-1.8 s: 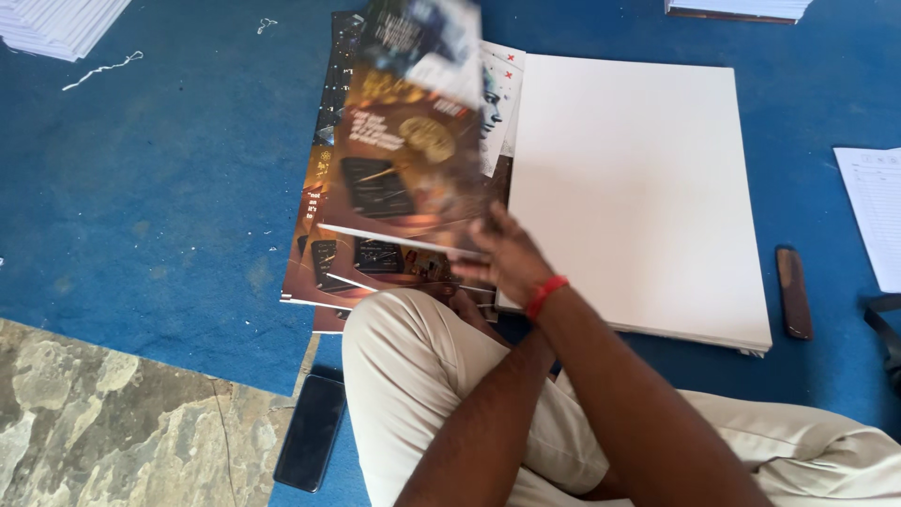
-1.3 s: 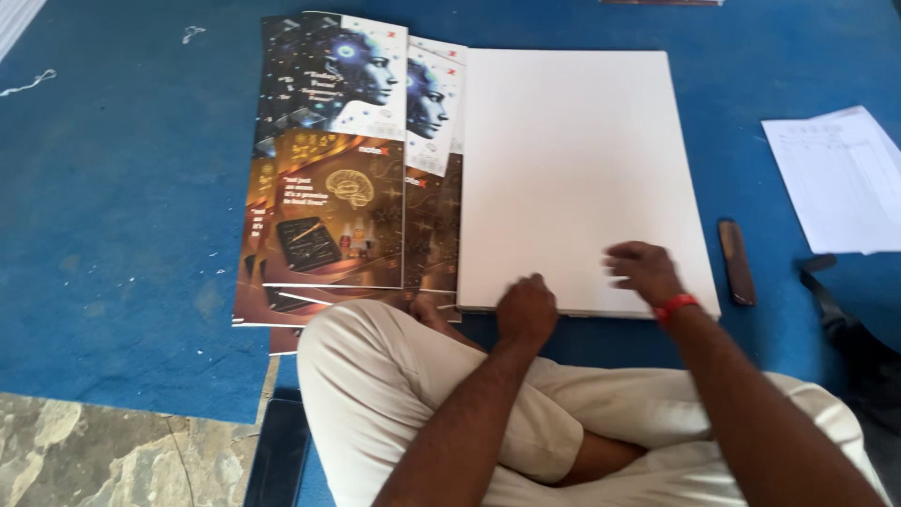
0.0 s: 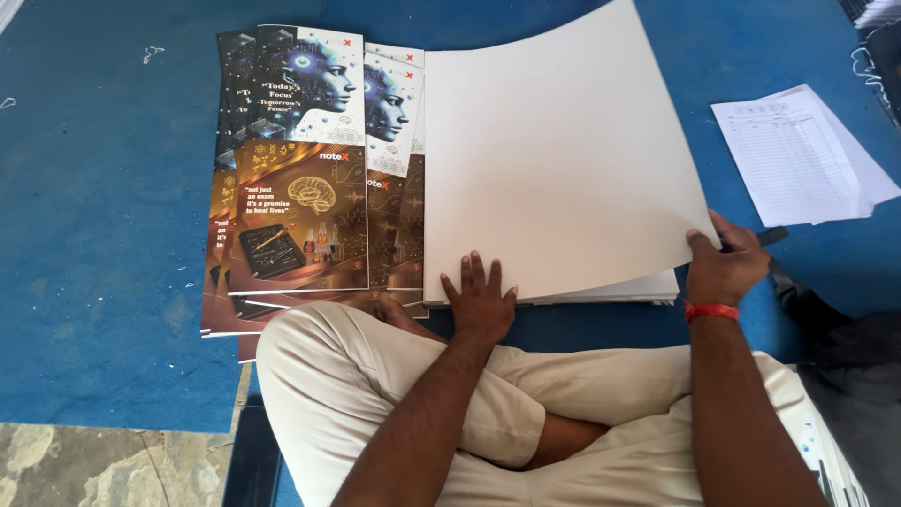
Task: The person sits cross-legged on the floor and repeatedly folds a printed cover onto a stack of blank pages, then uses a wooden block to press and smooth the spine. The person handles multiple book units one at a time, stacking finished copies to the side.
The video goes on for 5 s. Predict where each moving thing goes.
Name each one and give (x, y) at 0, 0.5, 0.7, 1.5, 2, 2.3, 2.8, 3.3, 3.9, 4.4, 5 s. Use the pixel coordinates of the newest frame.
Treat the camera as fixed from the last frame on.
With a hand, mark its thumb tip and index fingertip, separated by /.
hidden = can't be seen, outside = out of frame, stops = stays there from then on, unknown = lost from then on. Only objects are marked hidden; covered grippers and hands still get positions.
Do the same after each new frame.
notebook sheets with printed cover: (556, 166) (550, 166) (544, 165) (499, 106) (508, 115) (510, 122) (511, 121) (510, 120) (511, 118) (513, 115) (508, 105)
left hand: (513, 290)/(494, 260) (535, 298)/(523, 267) (528, 280)/(515, 256) (555, 150)/(539, 111) (541, 164)/(525, 134) (515, 157)/(501, 143) (477, 151)/(469, 159) (476, 159)/(465, 163) (498, 164)/(497, 148) (500, 162)/(497, 145) (485, 156)/(481, 138)
right hand: (692, 234)/(710, 211) (668, 206)/(675, 182) (572, 240)/(564, 218) (465, 264)/(463, 248) (527, 120)/(553, 74) (523, 146)/(545, 98) (516, 148)/(539, 102) (513, 148)/(539, 104) (513, 148)/(537, 104) (541, 141)/(582, 123) (524, 130)/(552, 107)

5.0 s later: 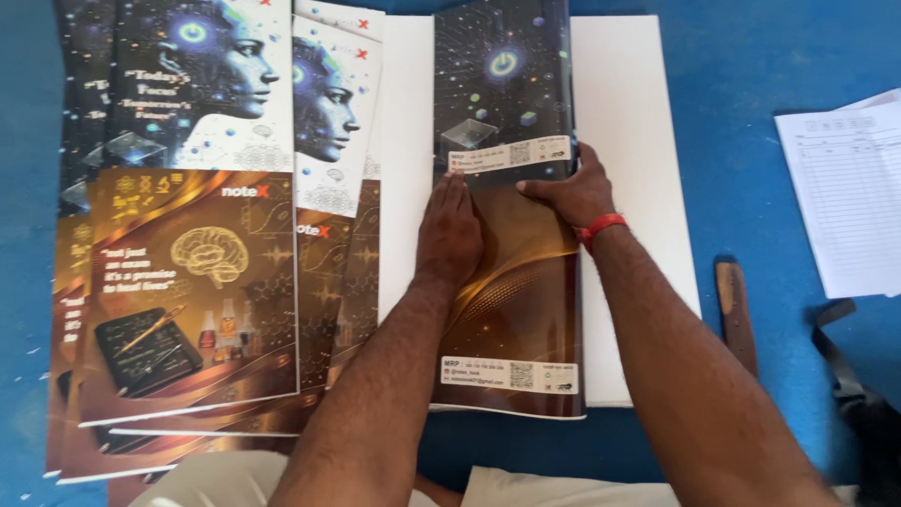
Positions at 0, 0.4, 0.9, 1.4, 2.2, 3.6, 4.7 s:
notebook sheets with printed cover: (507, 194) (508, 192) (506, 190) (507, 189) (505, 191) (498, 193) (699, 249)
dark wooden block: (735, 315) (734, 320) (733, 324) (718, 253) (570, 193) (635, 231) hidden
left hand: (465, 211)/(461, 184) (472, 213)/(461, 181) (469, 212)/(460, 181) (470, 211)/(459, 179) (472, 216)/(462, 206) (467, 213)/(461, 182) (578, 242)/(551, 290)
right hand: (521, 185)/(561, 145) (645, 216)/(650, 204) (722, 310)/(753, 296) (703, 252)/(716, 252) (549, 209)/(545, 183) (538, 218)/(546, 203) (808, 228)/(788, 196)

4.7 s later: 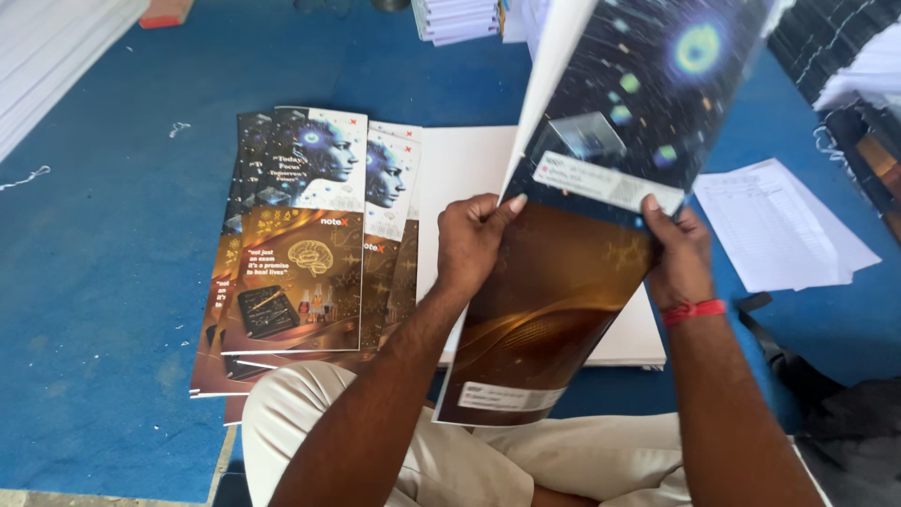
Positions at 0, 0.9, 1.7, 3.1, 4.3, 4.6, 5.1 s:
notebook sheets with printed cover: (591, 211) (607, 228) (650, 251) (586, 209) (483, 221) stops
left hand: (521, 203)/(513, 234) (583, 41)/(590, 18) (614, 44)/(618, 36) (507, 173)/(507, 179) (446, 209)/(432, 209) (446, 209)/(427, 202) (465, 231)/(468, 210)
right hand: (651, 199)/(644, 189) (704, 177)/(743, 123) (830, 97)/(838, 81) unknown

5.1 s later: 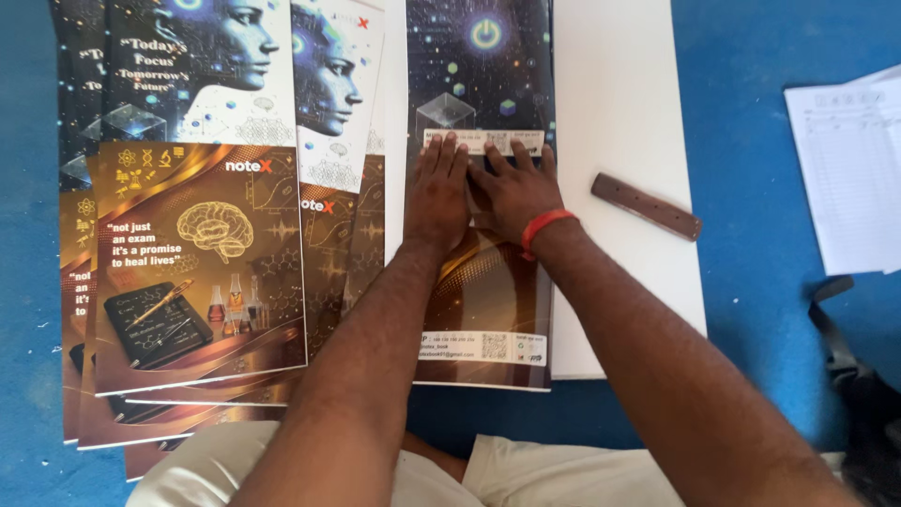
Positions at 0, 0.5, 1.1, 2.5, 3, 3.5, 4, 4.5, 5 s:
notebook sheets with printed cover: (479, 166) (480, 169) (478, 169) (480, 171) (478, 172) (483, 170) (480, 170) (473, 169) (480, 197)
dark wooden block: (646, 206) (642, 206) (566, 169) (574, 256) (574, 285) (570, 297) (567, 345) (555, 405) (569, 278)
left hand: (457, 183)/(461, 148) (454, 187)/(460, 143) (456, 186)/(477, 146) (456, 185)/(476, 147) (455, 186)/(474, 147) (459, 178)/(477, 143) (463, 178)/(477, 144) (458, 180)/(471, 144) (454, 218)/(475, 180)
right hand: (474, 224)/(470, 165) (631, 210)/(644, 187) (551, 179)/(543, 165) (569, 266)/(548, 245) (571, 291)/(549, 269) (571, 306)/(543, 281) (564, 356)/(538, 328) (567, 408)/(545, 400) (540, 331)/(553, 282)

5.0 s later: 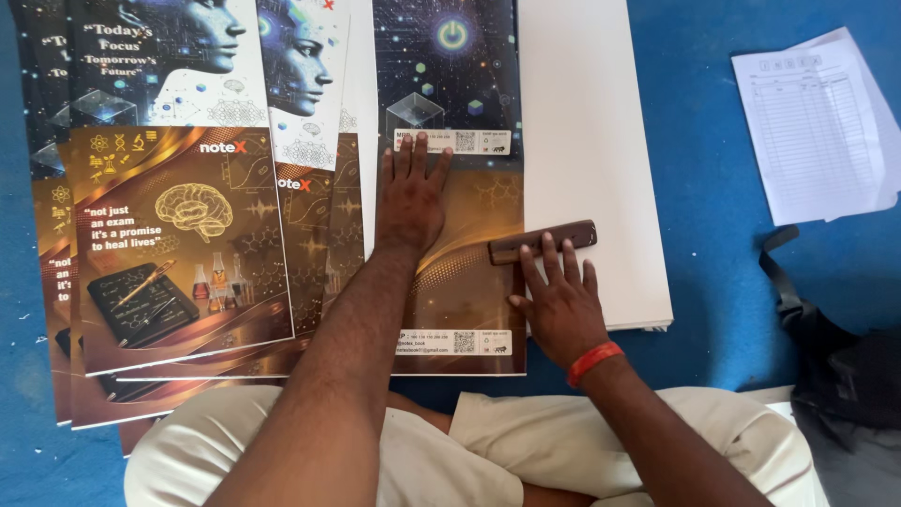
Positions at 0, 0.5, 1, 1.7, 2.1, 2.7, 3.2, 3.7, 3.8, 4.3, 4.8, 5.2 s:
dark wooden block: (542, 242) (549, 174) (549, 145) (549, 112) (549, 96) (548, 66) (544, 36) (542, 21) (542, 17) outside (592, 48) (618, 171)
right hand: (516, 296)/(527, 249) (522, 219)/(532, 175) (542, 192)/(533, 147) (549, 158)/(535, 114) (547, 139)/(533, 99) (543, 109)/(532, 68) (538, 81)/(528, 38) (537, 66)/(525, 21) (540, 63)/(524, 16) (542, 42)/outside (591, 79)/(589, 44) (614, 201)/(605, 165)

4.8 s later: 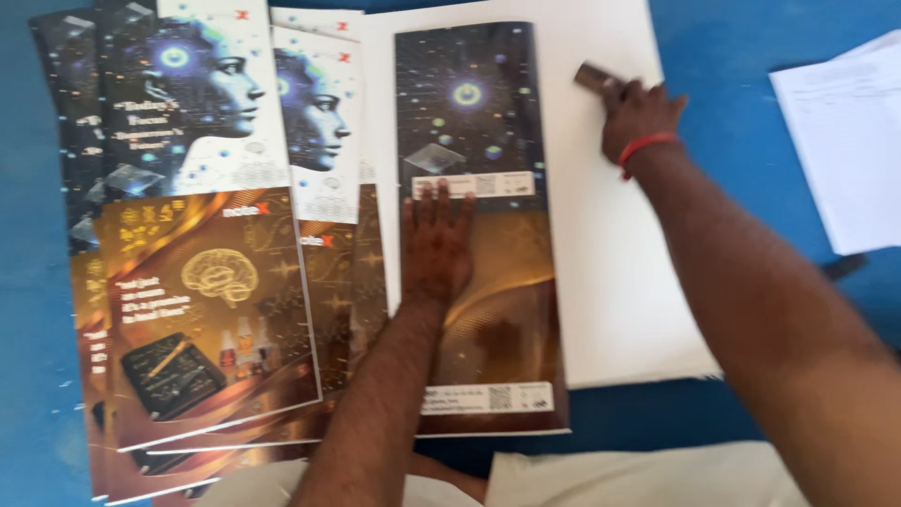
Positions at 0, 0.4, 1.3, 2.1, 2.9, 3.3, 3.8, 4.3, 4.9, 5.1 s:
notebook sheets with printed cover: (474, 211) (477, 222) (493, 258) (622, 355) (554, 246) (563, 230) (550, 222) (548, 218) (548, 210) (564, 189)
dark wooden block: (617, 92) (656, 222) (700, 316) (801, 322) stops
left hand: (452, 237)/(469, 192) (464, 238)/(472, 197) (576, 438)/(577, 405) (605, 423)/(617, 372) (502, 390)/(501, 373) (495, 359)/(489, 353) (489, 369)/(486, 375) (489, 356)/(489, 366) (489, 353)/(492, 357) (463, 338)/(489, 342)
right hand: (618, 121)/(613, 85) (651, 248)/(639, 210) (694, 328)/(717, 312) (703, 320)/(662, 302) (635, 343)/(634, 323) (632, 360)/(628, 343) (624, 354)/(625, 321) (622, 358)/(647, 306) (626, 350)/(642, 305) (637, 353)/(655, 303)

